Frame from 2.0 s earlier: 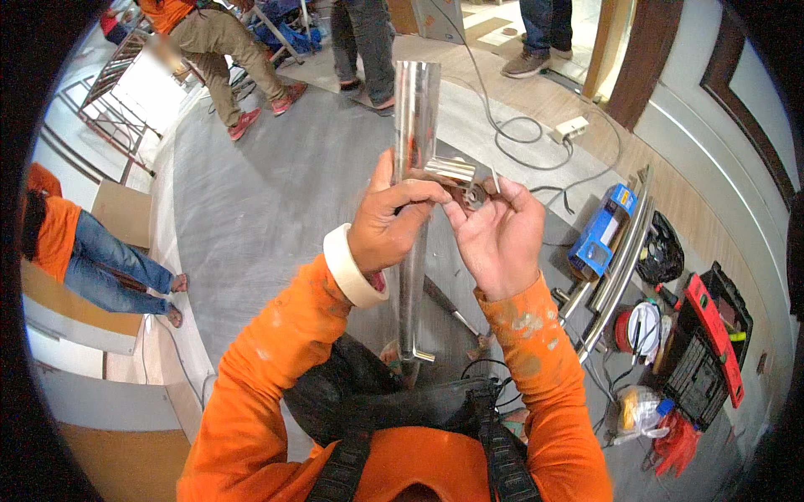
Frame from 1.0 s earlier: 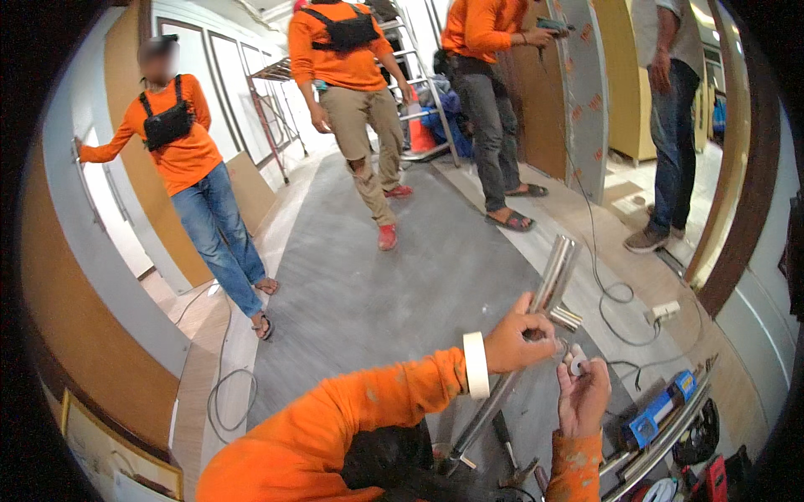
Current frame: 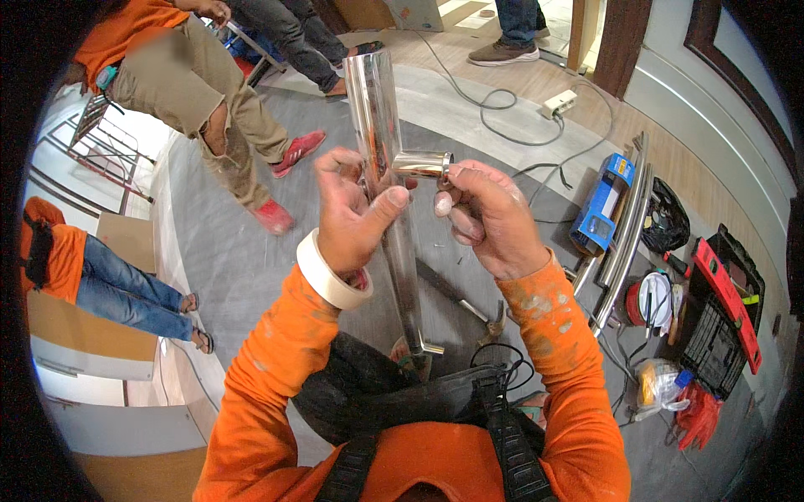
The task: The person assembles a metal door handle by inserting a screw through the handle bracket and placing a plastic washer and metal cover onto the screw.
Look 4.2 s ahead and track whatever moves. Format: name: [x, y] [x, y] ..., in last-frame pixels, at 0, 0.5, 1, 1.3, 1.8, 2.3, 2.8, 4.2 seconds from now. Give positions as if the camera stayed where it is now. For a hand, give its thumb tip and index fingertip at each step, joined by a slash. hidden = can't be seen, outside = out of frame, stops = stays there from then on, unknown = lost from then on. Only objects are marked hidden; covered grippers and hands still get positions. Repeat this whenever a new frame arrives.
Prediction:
long steel tubular door handle: [394, 220] [364, 231] [344, 236] [364, 226] [362, 223] [367, 223] [379, 225] [382, 226]
round shiny metal cover: [447, 169] [458, 204] [429, 229] [428, 197] [421, 191] [411, 200] [410, 201] [402, 202]
left hand: [401, 190]/[376, 152] [351, 193]/[374, 165] [317, 209]/[350, 177] [327, 185]/[390, 154] [379, 207]/[385, 135] [429, 227]/[396, 151] [422, 228]/[419, 177] [416, 228]/[416, 177]
right hand: [459, 169]/[449, 183] [468, 201]/[466, 207] [436, 228]/[431, 227] [433, 196]/[423, 205] [435, 191]/[426, 181] [426, 199]/[424, 182] [426, 201]/[429, 191] [435, 204]/[431, 183]

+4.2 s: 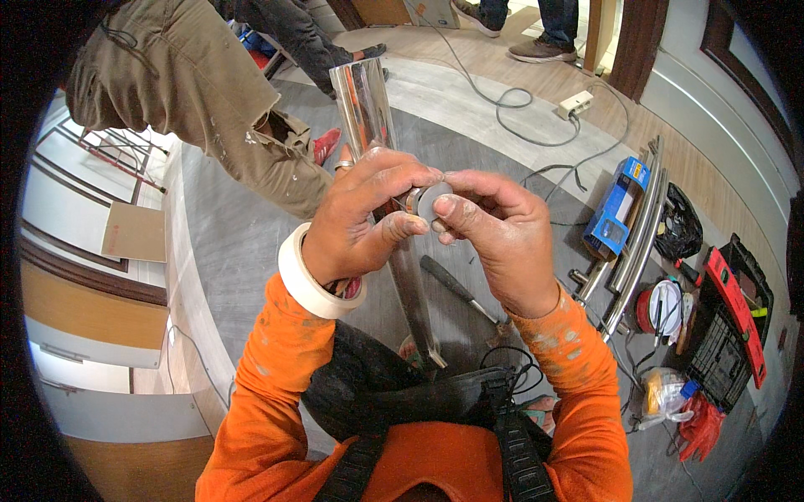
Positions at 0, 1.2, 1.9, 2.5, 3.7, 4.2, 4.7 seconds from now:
long steel tubular door handle: [392, 226] [398, 223] [410, 234] [384, 249] [394, 254] [385, 249] [374, 248]
long steel tubular door handle: [641, 257] [641, 257] [641, 257] [634, 269] [692, 186] [659, 109] [625, 122]
grey plastic washer: [435, 202] [422, 195] [408, 192] [338, 185] [365, 199] [374, 200] [364, 200]
left hand: [427, 229]/[428, 176] [433, 224]/[430, 169] [403, 202]/[410, 173] [337, 184]/[348, 157] [359, 201]/[365, 178] [374, 206]/[378, 184] [362, 205]/[365, 183]
right hand: [446, 205]/[443, 183] [435, 218]/[439, 190] [431, 220]/[433, 191] [620, 276]/[632, 278] [646, 262]/[664, 264] [640, 231]/[662, 233] [647, 234]/[669, 227]

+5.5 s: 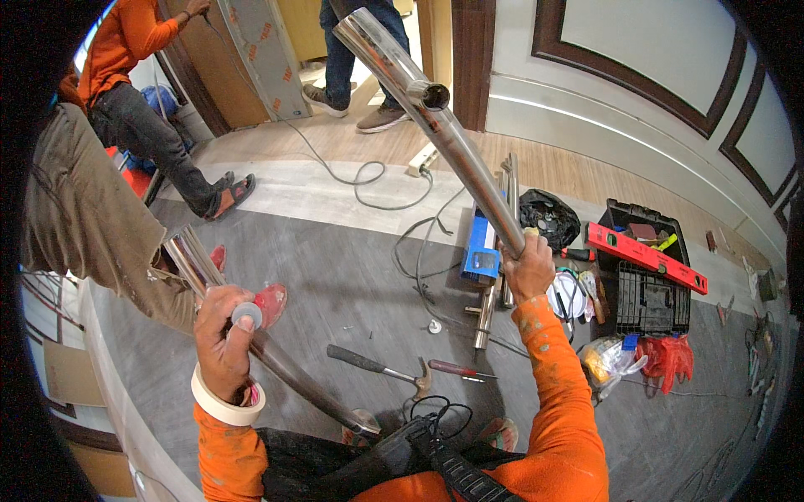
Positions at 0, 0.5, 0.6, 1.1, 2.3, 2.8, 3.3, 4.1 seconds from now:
long steel tubular door handle: [467, 166] [463, 168] [457, 171] [425, 190] [438, 152] [496, 205] [500, 202] [552, 205]
left hand: [249, 319]/[248, 302] [249, 321]/[247, 302] [249, 322]/[249, 302] [249, 319]/[251, 300] [250, 318]/[251, 298] [236, 324]/[238, 301] stops
right hand: [508, 253]/[527, 237] [509, 253]/[526, 237] [510, 253]/[525, 237] [519, 247]/[529, 231] [473, 285]/[476, 257] [477, 191]/[482, 194] [502, 178]/[485, 192] [533, 197]/[548, 196]

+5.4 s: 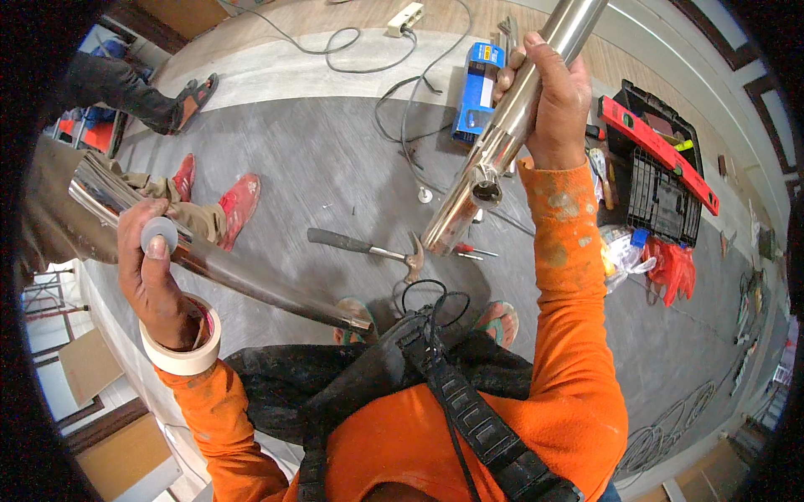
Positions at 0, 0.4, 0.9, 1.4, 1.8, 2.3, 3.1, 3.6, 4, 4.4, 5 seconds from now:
long steel tubular door handle: [540, 73] [551, 73] [532, 79] [520, 79] [521, 77] [521, 76] [528, 78] [531, 74] [531, 81] [537, 78] [538, 94]
right hand: [533, 41]/[535, 45] [536, 41]/[542, 44] [528, 36]/[530, 50] [514, 46]/[509, 62] [516, 44]/[509, 60] [518, 45]/[509, 58] [528, 41]/[513, 49] [533, 45]/[525, 50] [524, 48]/[523, 54] [536, 52]/[523, 50] [543, 76]/[526, 64]

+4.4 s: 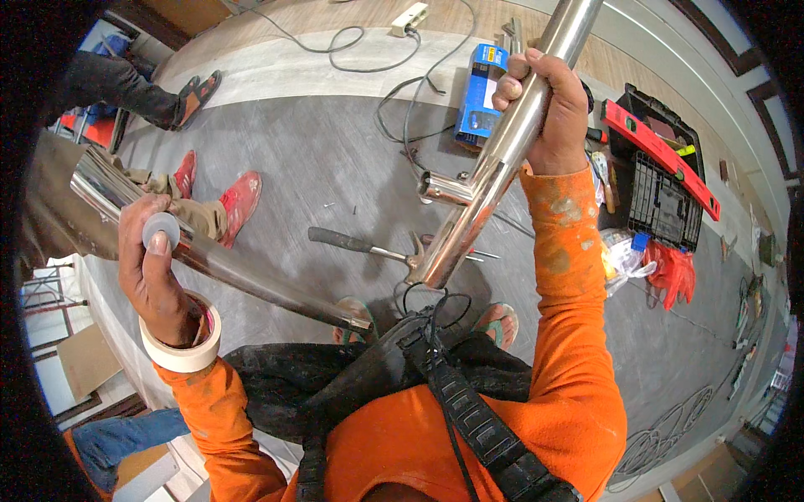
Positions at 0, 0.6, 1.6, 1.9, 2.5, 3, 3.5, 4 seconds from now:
long steel tubular door handle: [540, 82] [537, 104] [533, 111] [528, 110] [530, 111] [551, 125] [512, 144] [518, 173]
grey plastic washer: [161, 231] [160, 232] [151, 232] [152, 231] [152, 233] [148, 230] [145, 232] [141, 235]
left hand: [155, 238]/[160, 204] [153, 236]/[159, 203] [145, 238]/[152, 205] [145, 238]/[150, 199] [144, 237]/[151, 203] [141, 235]/[149, 196] [139, 237]/[144, 197] [136, 238]/[139, 197]
right hand: [539, 55]/[526, 52] [546, 79]/[529, 67] [536, 65]/[529, 67] [531, 64]/[523, 68] [536, 63]/[524, 65] [580, 74]/[546, 61] [510, 88]/[511, 89] [519, 154]/[537, 155]

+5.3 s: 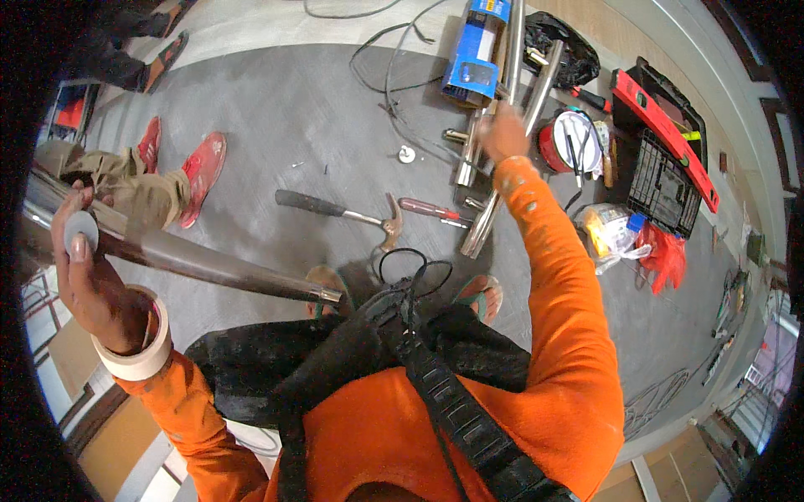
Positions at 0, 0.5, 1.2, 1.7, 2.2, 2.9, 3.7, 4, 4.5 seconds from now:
screw with round metal fitting: [406, 153] [399, 159] [421, 111] [407, 99] [400, 108] [395, 108] [410, 111] [422, 111] [436, 110]
right hand: [482, 118]/[497, 111] [397, 166]/[397, 155] [425, 104]/[410, 99] [439, 73]/[414, 86] [441, 76]/[414, 89] [417, 87]/[400, 93] [417, 89]/[408, 96] [433, 92]/[425, 97] [441, 91]/[436, 98]

